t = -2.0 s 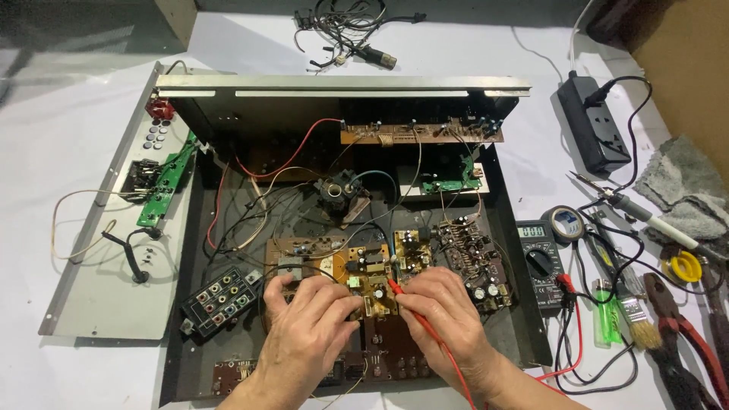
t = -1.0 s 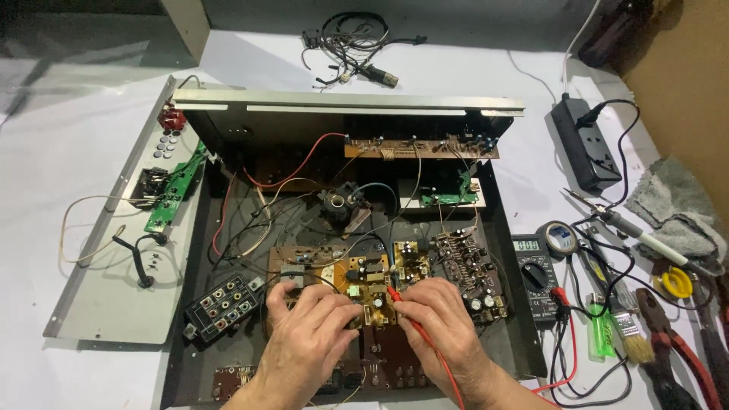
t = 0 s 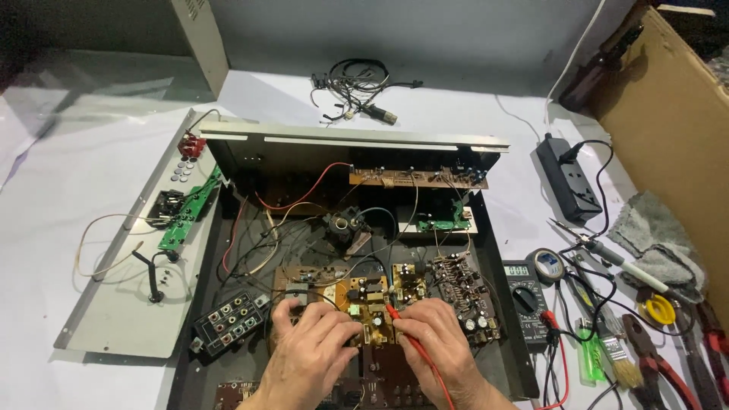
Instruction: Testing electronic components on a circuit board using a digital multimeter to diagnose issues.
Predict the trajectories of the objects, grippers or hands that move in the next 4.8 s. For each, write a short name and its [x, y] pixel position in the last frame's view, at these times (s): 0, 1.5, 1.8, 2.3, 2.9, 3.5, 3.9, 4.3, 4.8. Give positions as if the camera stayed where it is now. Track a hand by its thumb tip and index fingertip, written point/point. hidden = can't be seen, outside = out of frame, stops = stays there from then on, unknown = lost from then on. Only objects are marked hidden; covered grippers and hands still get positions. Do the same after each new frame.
red multimeter test probe: [401, 323] [430, 296] [415, 274] [418, 279] [415, 278] [420, 278] [419, 279] stops
right hand: [400, 335]/[395, 325] [426, 302]/[419, 290] [407, 267]/[401, 278] [411, 274]/[405, 281] [410, 274]/[405, 279] [416, 272]/[411, 277] [411, 274]/[408, 281] [409, 277]/[406, 284] [406, 280]/[404, 281]

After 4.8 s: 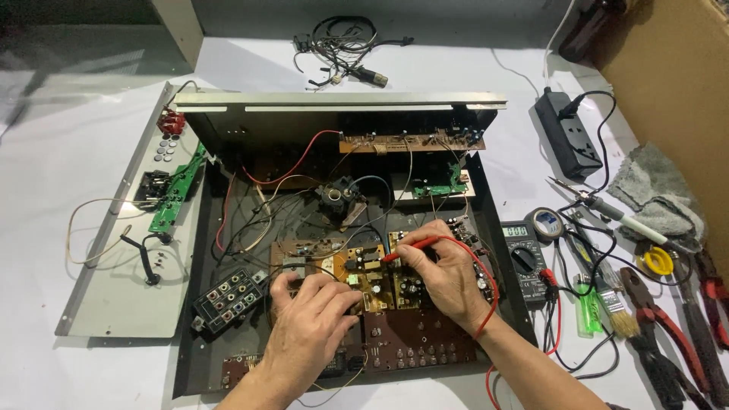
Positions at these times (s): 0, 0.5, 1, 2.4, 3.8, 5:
red multimeter test probe: [410, 248] [410, 249] [410, 249] [411, 249] [371, 301] [366, 304]
left hand: [353, 322]/[358, 297] [354, 322]/[357, 296] [353, 321]/[358, 297] [354, 320]/[359, 296] [337, 311]/[355, 298] [342, 312]/[356, 298]
right hand: [402, 247]/[400, 249] [403, 247]/[403, 253] [408, 243]/[402, 248] [406, 243]/[405, 252] [356, 307]/[364, 298] [357, 311]/[363, 308]

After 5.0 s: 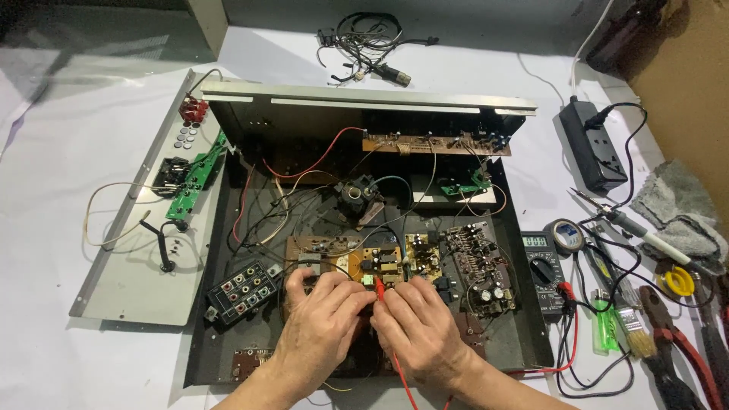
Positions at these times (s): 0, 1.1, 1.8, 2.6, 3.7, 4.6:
right hand: [375, 311]/[380, 309] [373, 314]/[375, 304] [371, 308]/[374, 294] stops

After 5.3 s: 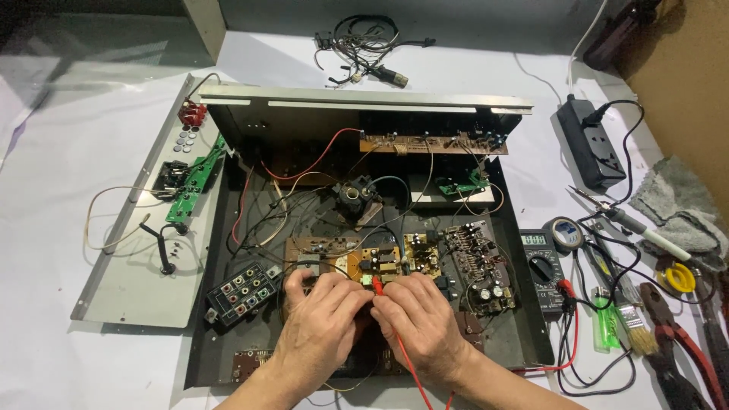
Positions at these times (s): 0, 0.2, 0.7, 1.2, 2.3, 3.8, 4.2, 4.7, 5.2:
red multimeter test probe: [382, 300] [382, 300] [382, 299] [383, 296] [402, 289] [393, 285] [390, 287] [389, 292] [387, 294]
left hand: [357, 311]/[370, 299] [353, 310]/[369, 300] [351, 313]/[369, 299] [351, 313]/[367, 299] [357, 321]/[370, 300] [351, 324]/[367, 303] [347, 319]/[366, 303] [345, 326]/[367, 301] [342, 325]/[366, 301]
right hand: [375, 308]/[379, 300] [376, 307]/[378, 299] [376, 308]/[379, 300] [377, 306]/[379, 297] [398, 296]/[395, 288] [388, 291]/[388, 282] [382, 294]/[384, 284] [380, 298]/[384, 289] [383, 304]/[381, 292]

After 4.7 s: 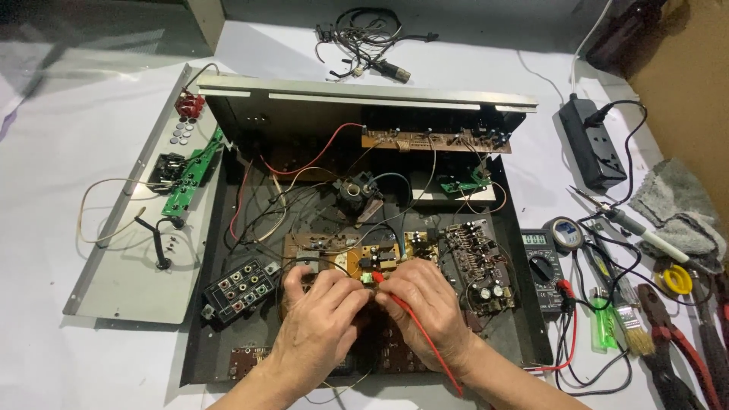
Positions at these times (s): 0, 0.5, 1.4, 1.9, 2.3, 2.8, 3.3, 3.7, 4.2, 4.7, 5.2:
left hand: [343, 323]/[366, 299] [340, 322]/[366, 298] [349, 308]/[366, 299] [349, 305]/[366, 300] [350, 305]/[365, 300] [341, 309]/[362, 302] [348, 309]/[363, 301] [345, 309]/[365, 299] [351, 305]/[365, 300] [346, 306]/[365, 300] [345, 307]/[365, 301]

